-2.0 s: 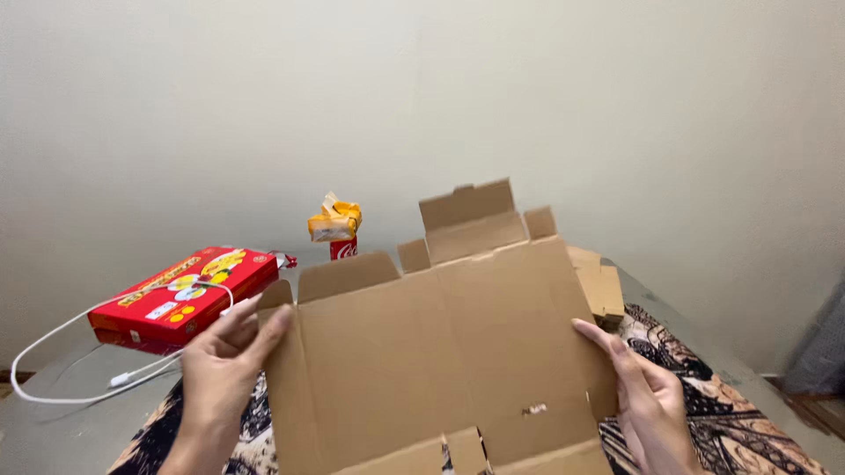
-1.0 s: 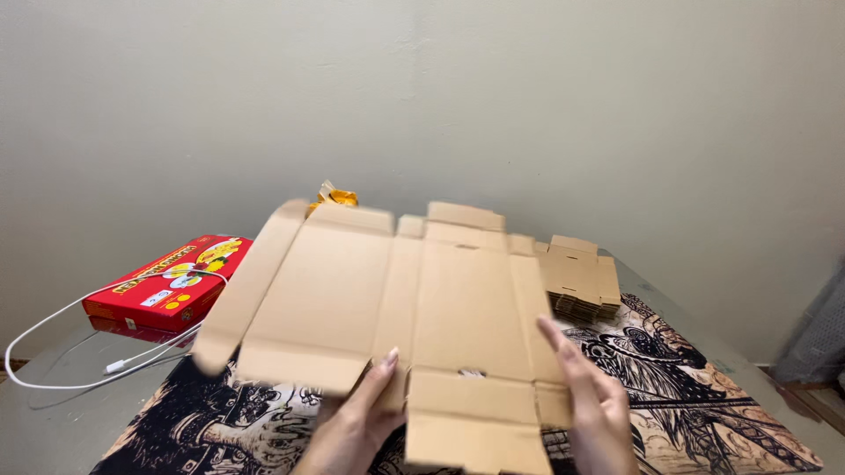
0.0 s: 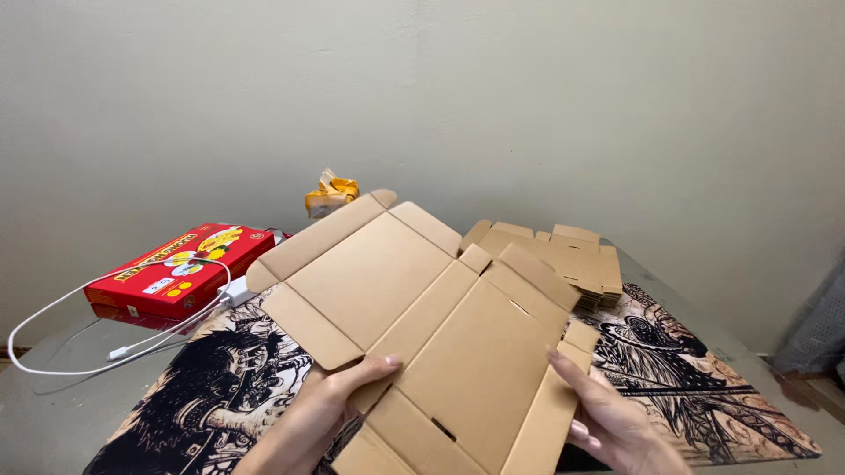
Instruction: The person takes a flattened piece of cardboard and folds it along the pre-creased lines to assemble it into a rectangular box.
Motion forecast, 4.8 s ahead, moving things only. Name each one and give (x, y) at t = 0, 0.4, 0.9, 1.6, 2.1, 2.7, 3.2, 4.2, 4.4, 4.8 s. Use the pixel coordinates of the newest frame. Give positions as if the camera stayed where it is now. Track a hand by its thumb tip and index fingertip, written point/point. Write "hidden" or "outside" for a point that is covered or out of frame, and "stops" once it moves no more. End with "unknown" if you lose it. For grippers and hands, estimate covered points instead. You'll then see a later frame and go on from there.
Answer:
flat brown cardboard box blank: (429, 317) (475, 256) (434, 260) (451, 257) (451, 261) (452, 256) (447, 251) (447, 258) (453, 266) (455, 267)
left hand: (399, 364)/(403, 338) (439, 394)/(431, 359) (389, 370)/(392, 357) (410, 390)/(407, 359) (410, 391)/(408, 371) (409, 389)/(405, 369) (403, 386)/(403, 374) (402, 386)/(387, 352) (400, 389)/(385, 356) (405, 383)/(403, 360)
right hand: (548, 357)/(534, 375) (540, 351)/(525, 366) (530, 363)/(524, 362) (525, 365)/(522, 372) (527, 364)/(522, 373) (528, 364)/(524, 369) (524, 368)/(519, 371) (530, 363)/(525, 369) stops

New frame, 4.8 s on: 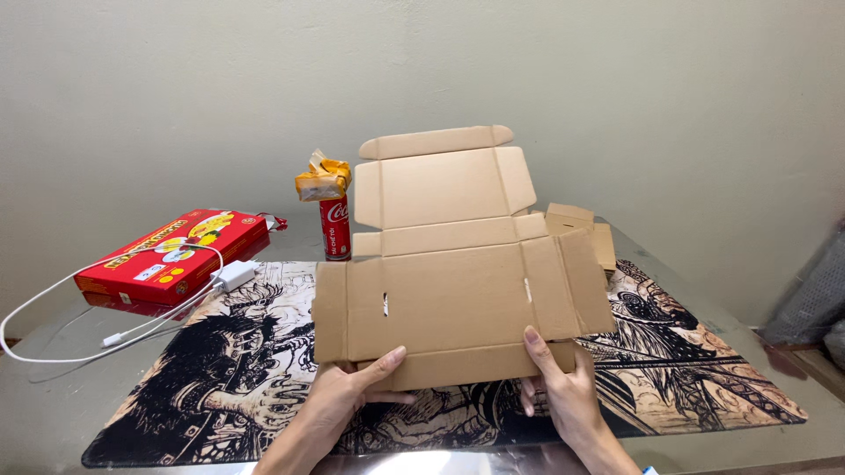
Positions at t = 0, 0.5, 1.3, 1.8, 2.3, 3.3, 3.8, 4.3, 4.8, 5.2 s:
flat brown cardboard box blank: (449, 245) (445, 242) (443, 251) (437, 264) (447, 264) (461, 260) (466, 262) (459, 262) (461, 264) (454, 211)
left hand: (401, 361)/(399, 339) (396, 363)/(386, 338) (407, 371)/(412, 356) (413, 375)/(416, 366) (410, 371)/(407, 350) (408, 365)/(403, 347) (417, 367)/(415, 357) (431, 380)/(429, 365) (436, 383)/(433, 371) (429, 288)/(418, 277)
right hand: (528, 340)/(530, 351) (521, 344)/(523, 346) (520, 348)/(515, 360) (512, 349)/(509, 374) (517, 348)/(517, 376) (520, 347)/(525, 370) (508, 354)/(514, 383) (490, 361)/(492, 390) (494, 362)/(498, 378) (476, 277)/(484, 286)

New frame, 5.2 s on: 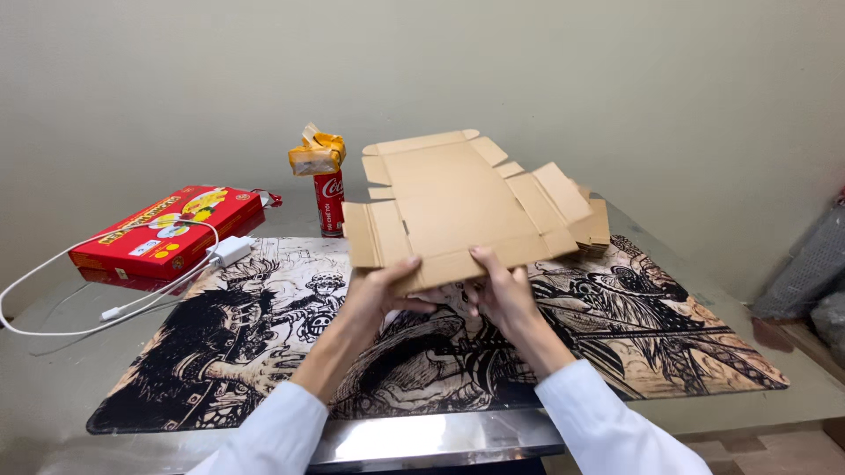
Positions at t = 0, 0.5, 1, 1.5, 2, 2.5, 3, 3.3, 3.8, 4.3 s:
flat brown cardboard box blank: (449, 185) (436, 198) (436, 186) (433, 202) (435, 196) (446, 197) (445, 193) (450, 198) stops
left hand: (424, 261)/(413, 251) (423, 275)/(406, 265) (423, 275)/(402, 265) (428, 279)/(408, 275) (429, 277)/(407, 277) (419, 267)/(403, 269) (422, 267)/(400, 273) (420, 265)/(411, 272) (420, 267)/(417, 273) (428, 276)/(424, 283)
right hand: (471, 251)/(479, 260) (457, 254)/(464, 267) (458, 257)/(454, 271) (458, 262)/(459, 265) (450, 270)/(452, 269) (457, 264)/(460, 263) (449, 267)/(450, 270) (454, 263)/(459, 264) (447, 269)/(448, 274) (448, 270)/(454, 271)

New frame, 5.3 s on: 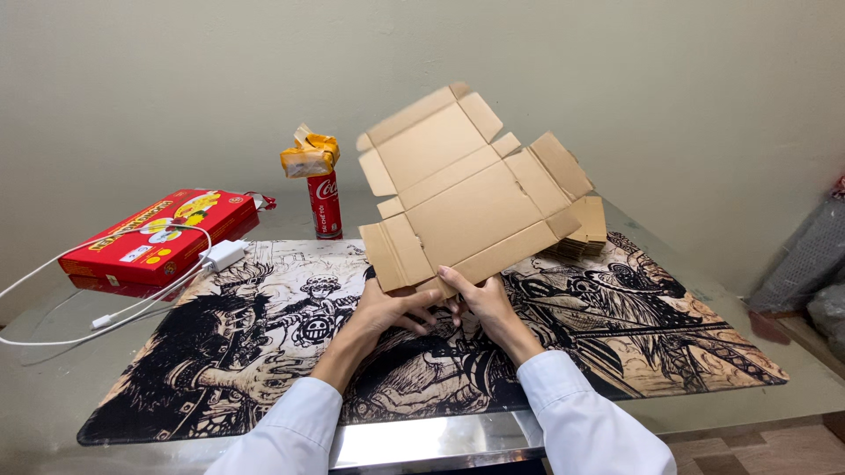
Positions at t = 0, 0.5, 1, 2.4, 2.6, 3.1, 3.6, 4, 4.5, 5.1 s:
flat brown cardboard box blank: (452, 182) (451, 183) (452, 182) (469, 179) (472, 169) (432, 166) (426, 172) (419, 174) (418, 176) (390, 209)
left hand: (441, 302)/(431, 294) (442, 308)/(436, 303) (440, 305)/(431, 301) (414, 268)/(414, 272) (417, 269)/(412, 266) (430, 289)/(419, 283) (427, 275)/(415, 279) (413, 271)/(402, 277) (404, 262)/(396, 267) (441, 303)/(411, 288)
right hand: (438, 279)/(445, 271) (436, 281)/(443, 275) (437, 282)/(440, 276) (434, 288)/(433, 294) (439, 288)/(439, 294) (450, 259)/(452, 277) (450, 256)/(455, 267) (449, 255)/(453, 264) (449, 263)/(453, 263) (470, 245)/(480, 243)

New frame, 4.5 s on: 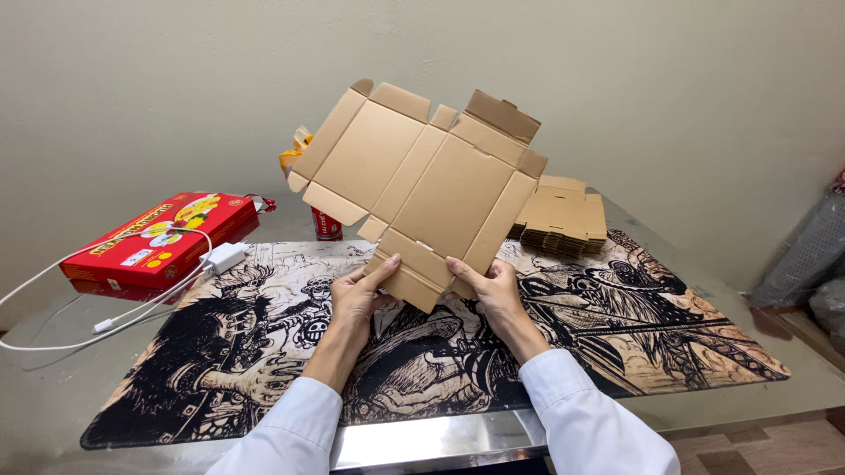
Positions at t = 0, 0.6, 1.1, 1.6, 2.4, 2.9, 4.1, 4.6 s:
flat brown cardboard box blank: (415, 177) (388, 210) (385, 216) (376, 216) (387, 212) (409, 195) (397, 187) (412, 185)
left hand: (402, 263)/(394, 267) (439, 303)/(409, 288) (439, 284)/(411, 284) (417, 269)/(390, 273) (434, 281)/(398, 273) (415, 266)/(407, 264) (392, 255)/(387, 256) (379, 252)/(370, 253)
right hand: (447, 263)/(451, 263) (468, 245)/(478, 242) (461, 247)/(470, 244) (450, 256)/(461, 253) (442, 263)/(460, 269) (459, 248)/(483, 253) (453, 261)/(462, 265) (472, 251)/(485, 256)

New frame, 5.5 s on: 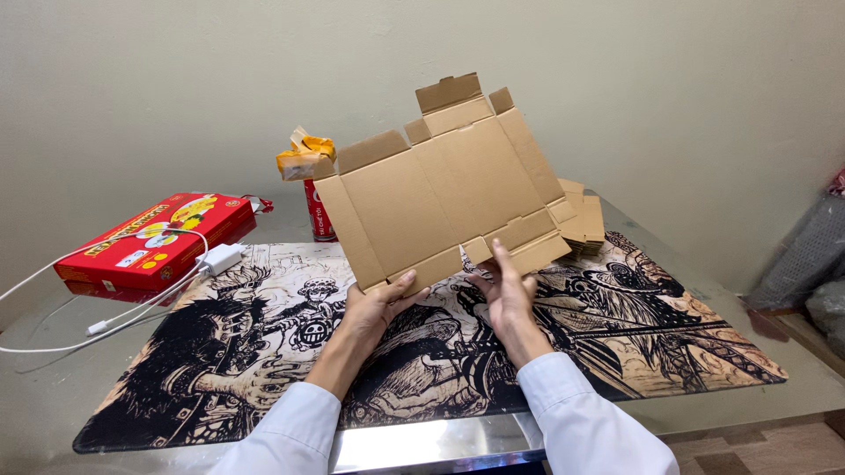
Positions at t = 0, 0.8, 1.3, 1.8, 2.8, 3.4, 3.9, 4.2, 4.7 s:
flat brown cardboard box blank: (446, 193) (470, 203) (471, 204) (460, 203) (454, 209) (457, 214) (462, 212) (475, 207) (488, 207)
left hand: (420, 274)/(391, 274) (423, 284)/(413, 280) (422, 287)/(414, 282) (424, 310)/(414, 289) (429, 290)/(405, 283) (433, 292)/(424, 293) (433, 287)/(429, 296) stops
right hand: (498, 244)/(508, 263) (480, 246)/(482, 254) (481, 245)/(474, 261) (480, 244)/(475, 274) (475, 245)/(474, 266) (462, 259)/(464, 271) (452, 262)/(455, 269) (458, 259)/(461, 269) (462, 261)/(469, 267)

